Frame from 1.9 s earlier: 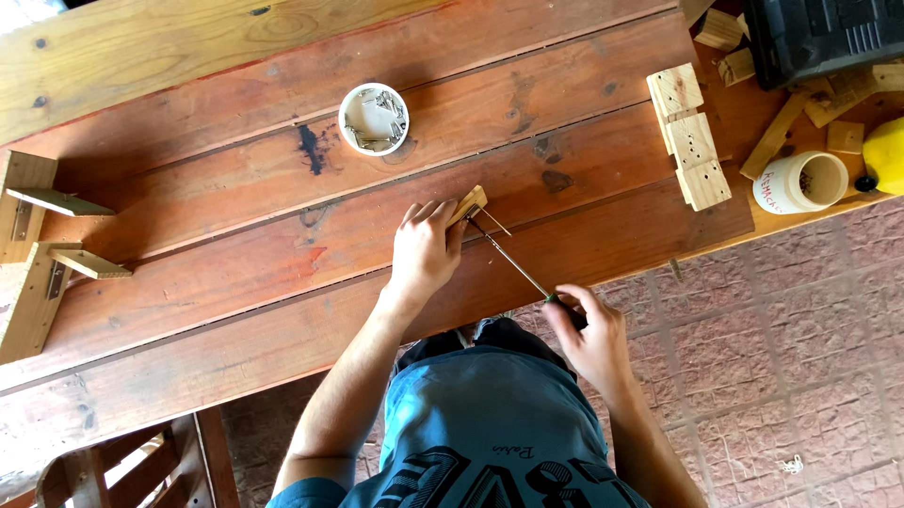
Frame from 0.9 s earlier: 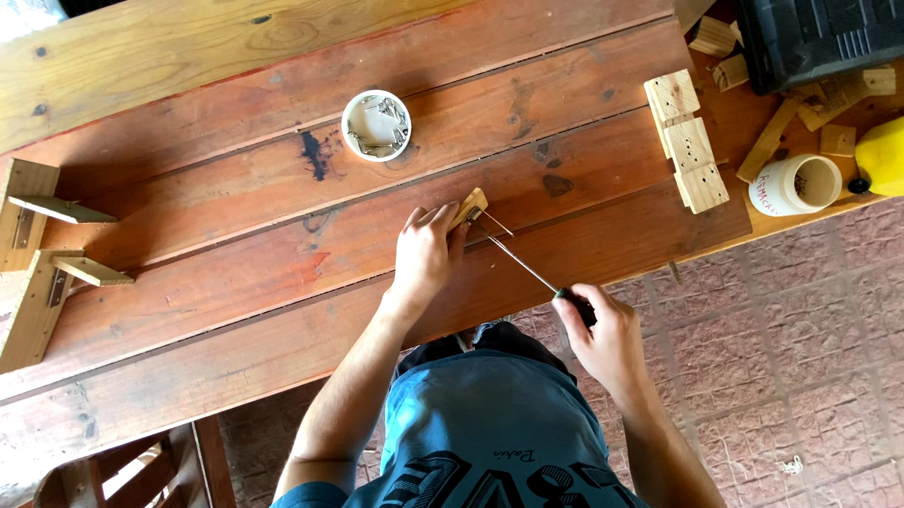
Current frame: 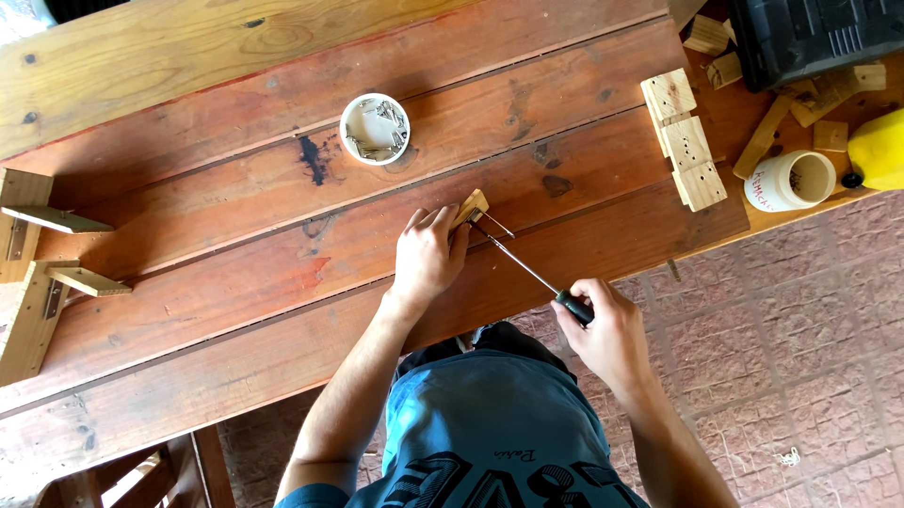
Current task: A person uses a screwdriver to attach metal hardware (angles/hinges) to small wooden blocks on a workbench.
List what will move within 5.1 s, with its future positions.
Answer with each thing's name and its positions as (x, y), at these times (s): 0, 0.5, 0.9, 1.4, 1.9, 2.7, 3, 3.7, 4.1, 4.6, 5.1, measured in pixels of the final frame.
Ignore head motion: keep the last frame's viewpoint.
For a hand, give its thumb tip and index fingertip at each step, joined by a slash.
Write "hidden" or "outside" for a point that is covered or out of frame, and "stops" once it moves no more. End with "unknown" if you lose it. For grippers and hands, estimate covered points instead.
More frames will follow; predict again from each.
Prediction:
screwdriver with black and green handle: (533, 274) (529, 273) (520, 288) (596, 212) (618, 163) (618, 172) stops
long wooden block with metal angle bracket: (465, 213) (463, 211) (455, 212) (470, 220) (502, 223) (495, 237) (476, 258) stops
left hand: (464, 228)/(458, 209) (460, 225)/(456, 208) (454, 226)/(450, 209) (484, 225)/(483, 215) (528, 217)/(526, 204) (510, 242)/(510, 230) (481, 256)/(483, 245) (458, 261)/(449, 235) (455, 266)/(446, 237) (447, 255)/(439, 238) (407, 230)/(399, 220)
right hand: (553, 306)/(571, 296) (554, 296)/(553, 305) (547, 317)/(542, 320) (615, 249)/(625, 236) (632, 202)/(642, 182) (537, 249)/(545, 203) (498, 271)/(492, 230) (504, 259)/(499, 229) (504, 260)/(500, 230) (508, 260)/(505, 224) (511, 246)/(512, 217)

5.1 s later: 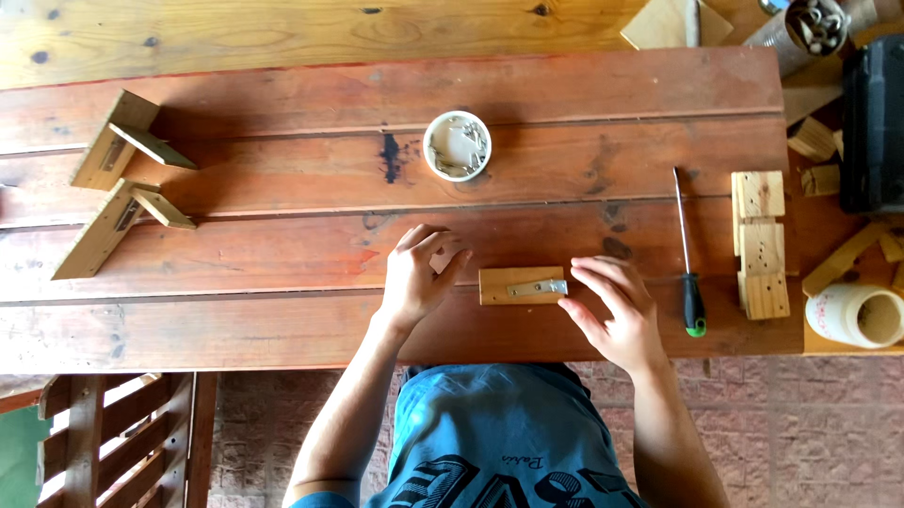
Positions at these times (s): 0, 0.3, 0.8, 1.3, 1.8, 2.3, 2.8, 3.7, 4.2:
small square wooden block with holes: (766, 295) (766, 295) (766, 295) (766, 295) (766, 295) (770, 303) (695, 288) (569, 284) (566, 282)
left hand: (464, 251)/(459, 239) (449, 225)/(445, 212) (511, 239)/(507, 224) (592, 237)/(592, 225) (660, 239)/(659, 225) (685, 263)/(690, 246) (629, 263)/(635, 247) (533, 285)/(536, 258) (539, 289)/(543, 256)
right hand: (562, 299)/(572, 272) (551, 289)/(556, 269) (598, 290)/(599, 275) (713, 325)/(717, 310) (759, 315)/(826, 300) (767, 313)/(825, 304) (696, 311)/(752, 290) (579, 307)/(575, 265) (549, 301)/(576, 264)

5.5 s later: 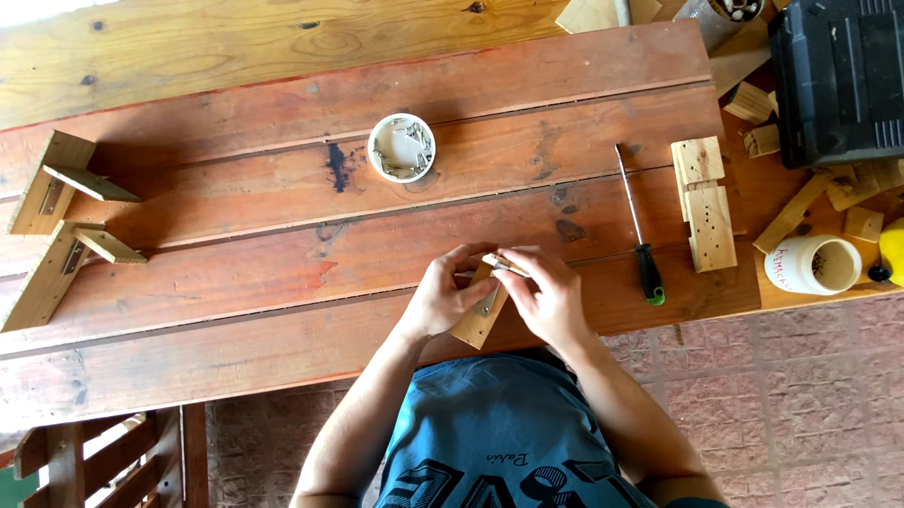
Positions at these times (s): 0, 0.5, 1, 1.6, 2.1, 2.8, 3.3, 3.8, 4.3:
long wooden block with metal angle bracket: (480, 308) (475, 298) (477, 299) (473, 298) (470, 300) stops
small square wooden block with holes: (504, 264) (521, 250) (489, 243) (482, 239) (468, 244) (460, 246) (462, 246) (463, 243) (456, 240)
left hand: (500, 282)/(497, 242) (487, 272)/(487, 254) (489, 271)/(485, 253) (482, 266)/(473, 242) (471, 272)/(465, 258) (469, 272)/(460, 253) (470, 273)/(464, 254) (475, 268)/(468, 253) (467, 266)/(460, 253)
right hand: (501, 269)/(500, 253) (522, 254)/(527, 236) (491, 254)/(496, 232) (481, 250)/(487, 227) (466, 255)/(472, 227) (462, 253)/(463, 228) (468, 254)/(465, 230) (470, 248)/(468, 225) (461, 247)/(459, 222)

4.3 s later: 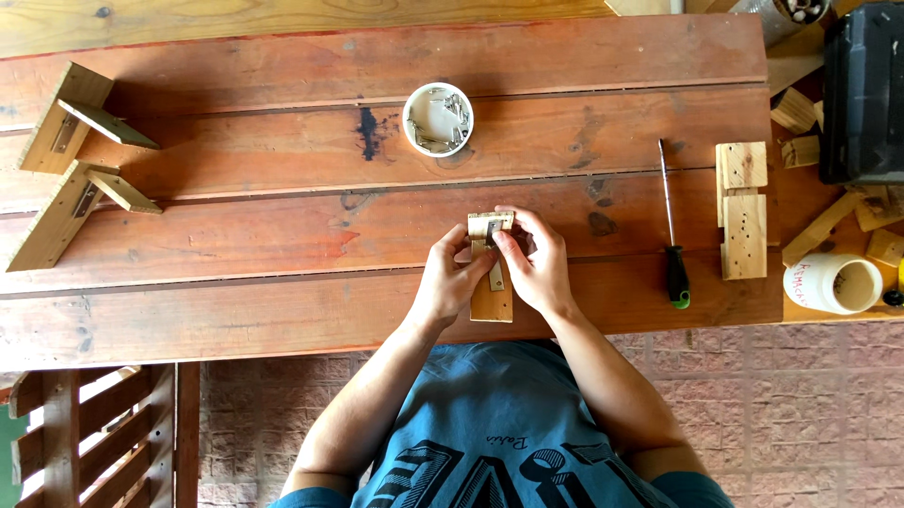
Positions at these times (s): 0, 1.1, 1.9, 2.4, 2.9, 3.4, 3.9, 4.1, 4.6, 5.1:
long wooden block with metal angle bracket: (492, 282) (447, 241) (433, 225) (446, 230) (482, 250) (501, 264) (500, 270) (500, 270) (529, 261) (601, 258)
small square wooden block with holes: (490, 224) (432, 190) (416, 175) (430, 178) (476, 193) (494, 206) (493, 212) (494, 213) (526, 204) (604, 202)
small metal screw: hidden hidden hidden (465, 159) (481, 197) (499, 210) (496, 218) (497, 218) (528, 213) (606, 210)
left hand: (497, 252)/(491, 237) (445, 210)/(441, 193) (425, 201)/(421, 184) (442, 200)/(439, 182) (484, 215)/(483, 195) (504, 225)/(503, 205) (500, 233)/(499, 213) (502, 233)/(501, 213) (531, 227)/(532, 210) (609, 227)/(608, 212)
right hand: (497, 232)/(498, 206) (462, 162)/(463, 153) (458, 142)/(457, 144) (473, 164)/(470, 164) (491, 205)/(491, 207) (504, 214)/(505, 218) (500, 222)/(501, 223) (500, 225)/(502, 224) (565, 240)/(566, 240) (676, 272)/(686, 266)

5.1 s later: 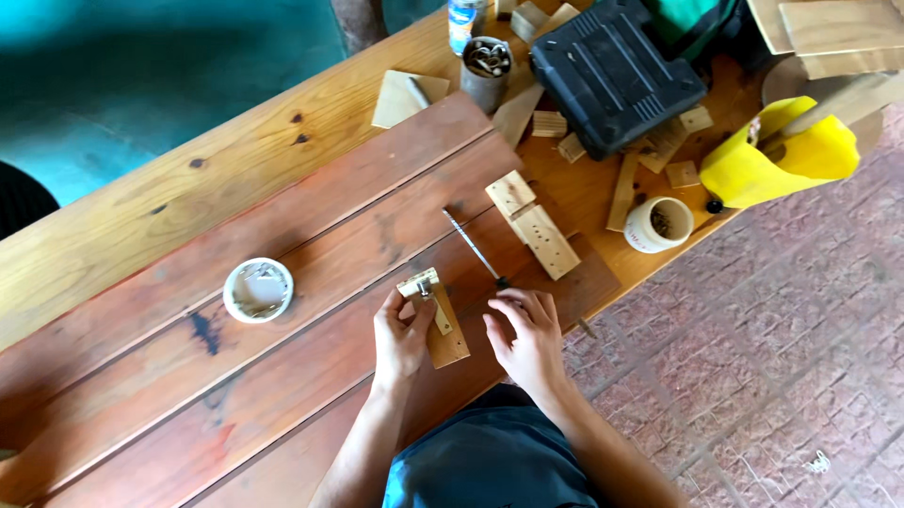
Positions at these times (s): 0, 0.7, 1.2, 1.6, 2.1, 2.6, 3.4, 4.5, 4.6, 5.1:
screwdriver with black and green handle: (489, 268) (488, 271) (415, 315) (365, 360) (352, 367) (351, 367) (350, 363) (357, 360) (358, 360) (367, 357)
long wooden block with metal angle bracket: (444, 329) (453, 311) (362, 330) (311, 346) (301, 352) (305, 351) (304, 351) (310, 350) (313, 350) (324, 348)
small square wooden block with holes: (418, 285) (420, 274) (323, 300) (271, 319) (261, 323) (267, 321) (266, 320) (278, 319) (279, 318) (288, 316)
small metal screw: (424, 289) (426, 278) (330, 303) (278, 321) (268, 325) (272, 324) (271, 319) (279, 319) (281, 317) (291, 315)
left hand: (433, 301)/(427, 289) (430, 293)/(423, 283) (340, 310)/(337, 301) (290, 329)/(283, 320) (279, 333)/(273, 325) (284, 335)/(278, 323) (274, 330)/(259, 316) (280, 334)/(273, 316) (283, 334)/(274, 315) (294, 330)/(283, 314)
right hand: (487, 314)/(490, 305) (505, 300)/(504, 281) (452, 338)/(437, 325) (405, 380)/(387, 369) (389, 390)/(376, 379) (387, 393)/(375, 380) (391, 389)/(383, 372) (382, 391)/(390, 371) (383, 391)/(384, 371) (391, 389)/(398, 368)

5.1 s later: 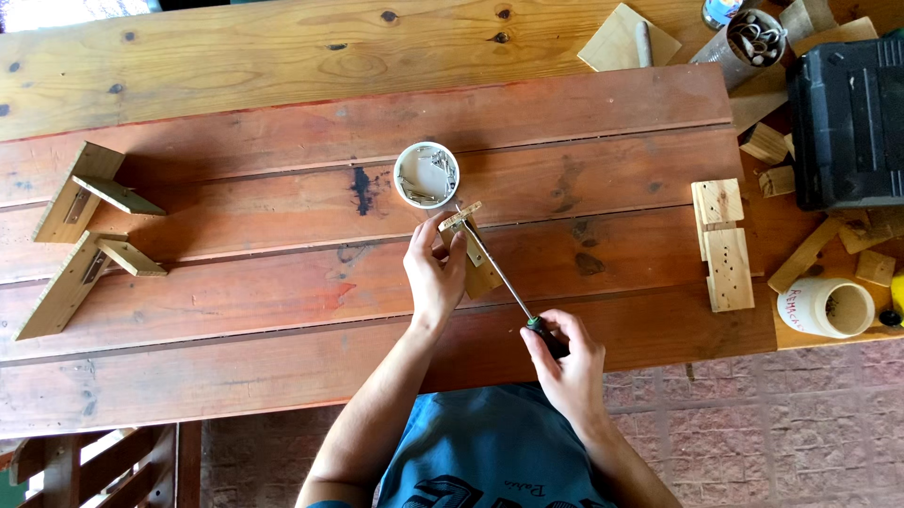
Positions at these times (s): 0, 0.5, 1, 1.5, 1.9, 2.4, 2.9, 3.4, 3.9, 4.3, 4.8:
screwdriver with black and green handle: (514, 294) (515, 296) (512, 297) (513, 299) (511, 300) (514, 303) (516, 305) (527, 305) (655, 294) (695, 271) (684, 270)
long wooden block with metal angle bracket: (477, 264) (478, 265) (476, 264) (478, 266) (478, 269) (481, 273) (486, 272) (493, 270) (546, 271) (583, 279) (588, 280)
small square wooden block with holes: (459, 217) (459, 217) (457, 219) (459, 222) (459, 224) (462, 227) (467, 225) (475, 223) (527, 216) (571, 226) (573, 231)
small metal screw: (462, 217) (462, 218) (460, 219) (462, 221) (462, 224) (465, 226) (470, 225) (479, 226) (533, 219) (577, 229) (579, 233)
left hand: (459, 233)/(454, 213) (461, 234)/(456, 214) (458, 234)/(454, 216) (459, 238)/(455, 218) (459, 239)/(455, 219) (462, 241)/(459, 223) (467, 242)/(465, 222) (477, 241)/(469, 216) (542, 241)/(537, 221) (578, 250)/(575, 236) (582, 255)/(575, 239)
right hand: (527, 335)/(539, 319) (526, 335)/(542, 323) (523, 336)/(540, 323) (521, 339)/(539, 330) (516, 343)/(544, 322) (535, 336)/(525, 329) (529, 340)/(531, 341) (549, 331)/(532, 343) (655, 331)/(665, 316) (694, 302)/(707, 290) (683, 301)/(700, 288)

